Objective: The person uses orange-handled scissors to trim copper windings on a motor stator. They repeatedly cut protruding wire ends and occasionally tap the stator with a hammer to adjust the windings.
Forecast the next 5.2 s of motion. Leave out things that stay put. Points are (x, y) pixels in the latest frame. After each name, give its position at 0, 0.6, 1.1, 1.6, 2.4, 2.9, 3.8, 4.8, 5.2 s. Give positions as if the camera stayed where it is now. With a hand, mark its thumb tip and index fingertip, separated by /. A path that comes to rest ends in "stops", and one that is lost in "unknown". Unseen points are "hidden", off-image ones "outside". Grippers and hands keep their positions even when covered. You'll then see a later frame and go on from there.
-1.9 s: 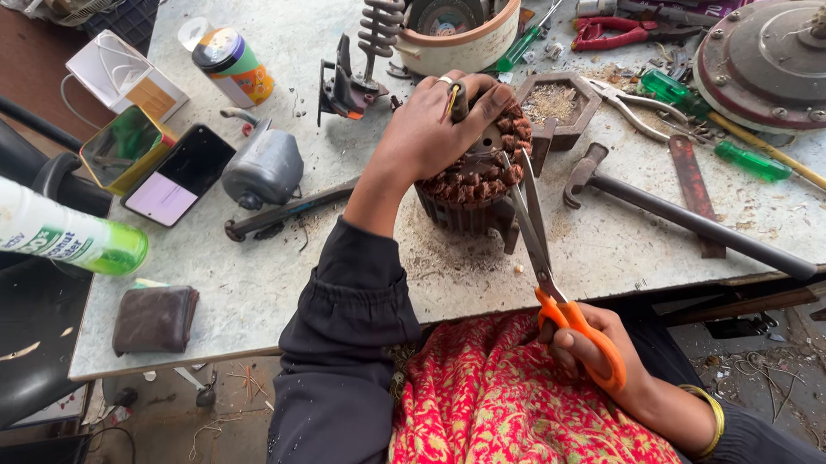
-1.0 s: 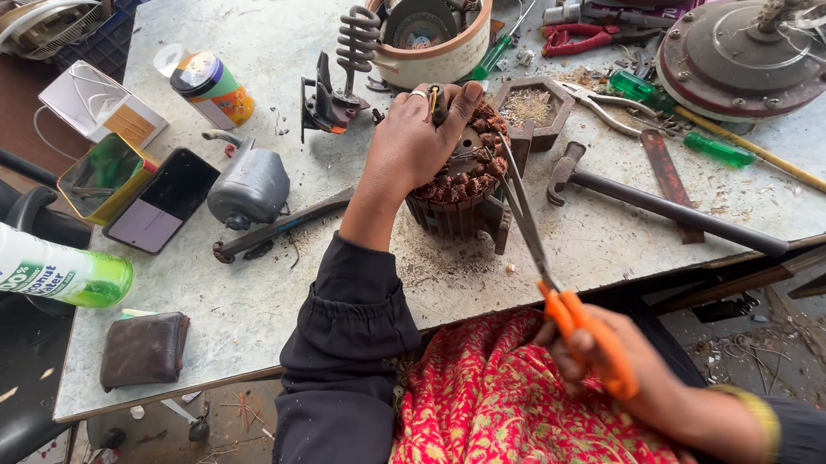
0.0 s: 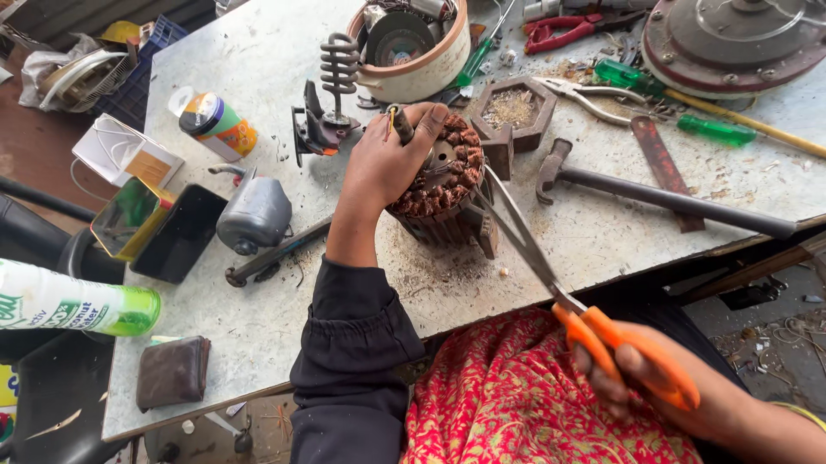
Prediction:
orange-handled scissors: (561, 296) (560, 281) (534, 284) (556, 271) (586, 311) (554, 324) (575, 296) (539, 329) (495, 347)
motor stator with copper windings: (436, 178) (436, 176) (431, 182) (433, 183) (448, 202) (450, 206) (442, 208) (446, 202) (446, 202)
left hand: (442, 104)/(434, 107) (441, 103)/(434, 111) (436, 104)/(435, 114) (440, 113)/(437, 125) (455, 140)/(447, 138) (460, 146)/(454, 141) (449, 137)/(447, 145) (436, 217)/(338, 103) outside
right hand: (629, 341)/(580, 359) (574, 332)/(568, 332) (533, 345)/(566, 332) (630, 308)/(582, 326) (652, 374)/(620, 377) (614, 379)/(557, 371) (668, 327)/(623, 373) (571, 401)/(546, 411) (528, 452)/(485, 437)

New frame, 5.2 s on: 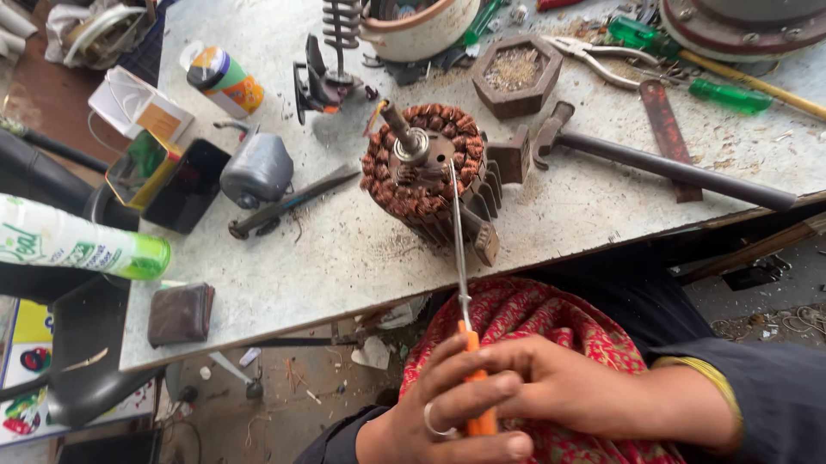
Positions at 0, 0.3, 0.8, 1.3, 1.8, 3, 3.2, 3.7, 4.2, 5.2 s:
orange-handled scissors: (466, 313) (462, 311) (421, 314) (415, 314) (395, 320) (424, 326) (448, 322) (569, 262) (613, 223) (589, 264)
left hand: (514, 445)/(525, 444) (479, 421)/(455, 403) (408, 413)/(385, 410) (406, 440)/(377, 416) (324, 440)/(313, 385) (438, 445)/(376, 414) (449, 440)/(427, 397) (641, 391)/(611, 281) (410, 148)/(311, 52) (454, 121)/(455, 102)
right hand: (485, 412)/(449, 395) (520, 266)/(507, 250) (469, 204)/(446, 148) (457, 201)/(434, 171) (458, 188)/(433, 169) (461, 183)/(418, 148) (513, 247)/(502, 196) (616, 310)/(587, 286) (654, 269)/(632, 247) (619, 357)/(599, 315)

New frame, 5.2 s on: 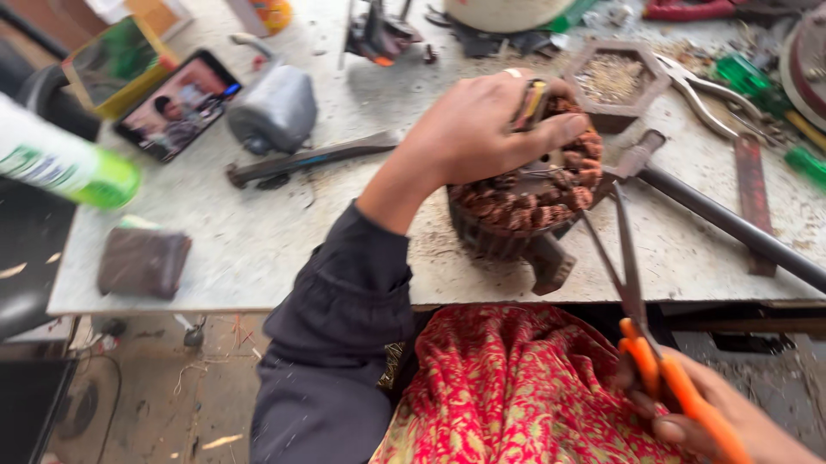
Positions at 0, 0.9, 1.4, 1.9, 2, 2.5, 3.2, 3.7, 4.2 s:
orange-handled scissors: (638, 316) (622, 317) (651, 325) (769, 407) (741, 379) (689, 320) (691, 312) (619, 320) (691, 309)
motor stator with copper windings: (523, 180) (536, 169) (542, 163) (542, 170) (538, 170) (549, 167) stops
left hand: (575, 130)/(563, 101) (589, 125)/(574, 82) (587, 126)/(583, 76) (569, 130)/(588, 79) (568, 128)/(587, 77) (580, 133)/(592, 81) (579, 133)/(594, 78) (578, 126)/(584, 79) (581, 131)/(584, 84)
right hand: (658, 431)/(631, 371) (635, 415)/(636, 386) (691, 440)/(695, 413) (694, 459)/(734, 424) (699, 452)/(750, 420) (700, 420)/(766, 386) (702, 405)/(745, 347) (614, 399)/(636, 374) (677, 370)/(714, 340)

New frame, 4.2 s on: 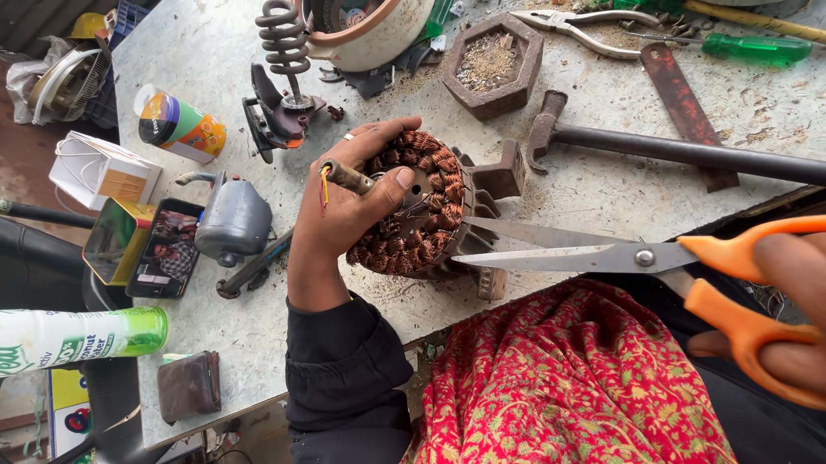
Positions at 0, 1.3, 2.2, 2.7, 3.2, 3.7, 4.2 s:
orange-handled scissors: (653, 258) (666, 258) (662, 247) (638, 262) (629, 271) (672, 243) (686, 249)
right hand: (662, 327)/(690, 281) (659, 325)/(688, 273) (658, 327)/(686, 274) (669, 365)/(670, 320) (682, 374)/(693, 323) (685, 359)/(710, 289) (676, 354)/(701, 282)

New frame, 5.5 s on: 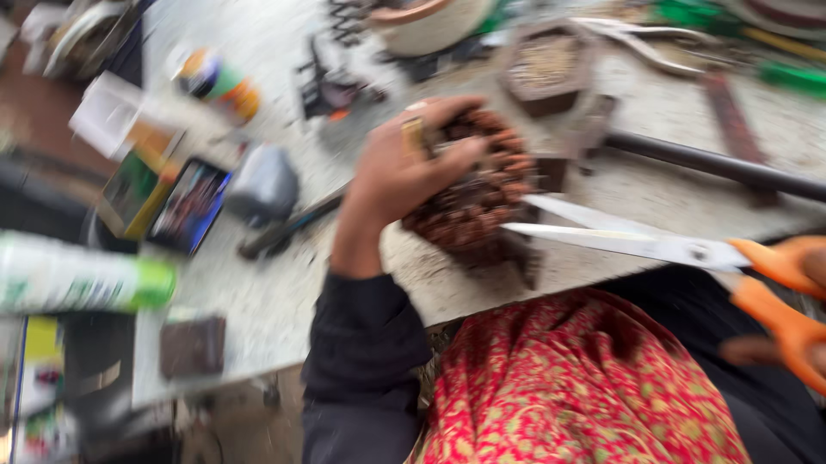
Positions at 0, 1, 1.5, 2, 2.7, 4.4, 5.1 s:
orange-handled scissors: (705, 254) (661, 297) (627, 304) (720, 273) (712, 228) hidden (706, 286)
motor stator with copper windings: (470, 187) (459, 200) (459, 205) (461, 199) (460, 198) (490, 204) (478, 211)
left hand: (479, 148)/(477, 99) (464, 156)/(457, 117) (468, 162)/(462, 116) (472, 157)/(466, 115) (468, 157)/(466, 112) (503, 152)/(486, 101) (492, 161)/(477, 118)
right hand: (671, 370)/(698, 311) (752, 361)/(698, 359) (633, 376)/(632, 348) (775, 387)/(786, 337) (742, 289)/(767, 224) unknown

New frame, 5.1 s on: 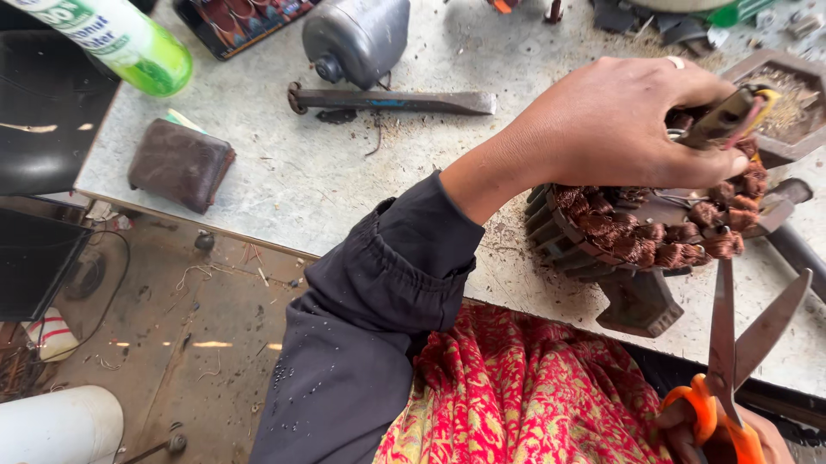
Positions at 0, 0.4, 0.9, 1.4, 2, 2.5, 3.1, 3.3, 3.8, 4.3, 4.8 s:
orange-handled scissors: (720, 387) (759, 396) (773, 413) (703, 393) (735, 396) (691, 373) (729, 385) (708, 379) (774, 406) (749, 389) (712, 354)
motor stator with copper windings: (639, 213) (646, 202) (648, 202) (641, 189) (649, 187) (644, 188) (646, 189) (639, 197) (640, 194) (629, 191) (649, 260)
left hand: (733, 173)/(729, 105) (737, 168)/(688, 126) (736, 164)/(709, 110) (713, 152)/(724, 87) (717, 140)/(730, 82) (720, 149)/(718, 90) (723, 140)/(673, 112) (725, 141)/(644, 136) (744, 160)/(701, 99) (741, 168)/(664, 96) (659, 452)/(759, 316)
right hand: (709, 412)/(674, 413) (769, 430)/(706, 412) outside/(718, 425) outside/(672, 456) outside outside/(649, 419) outside/(695, 448) outside/(662, 409) outside outside outside/(684, 430)

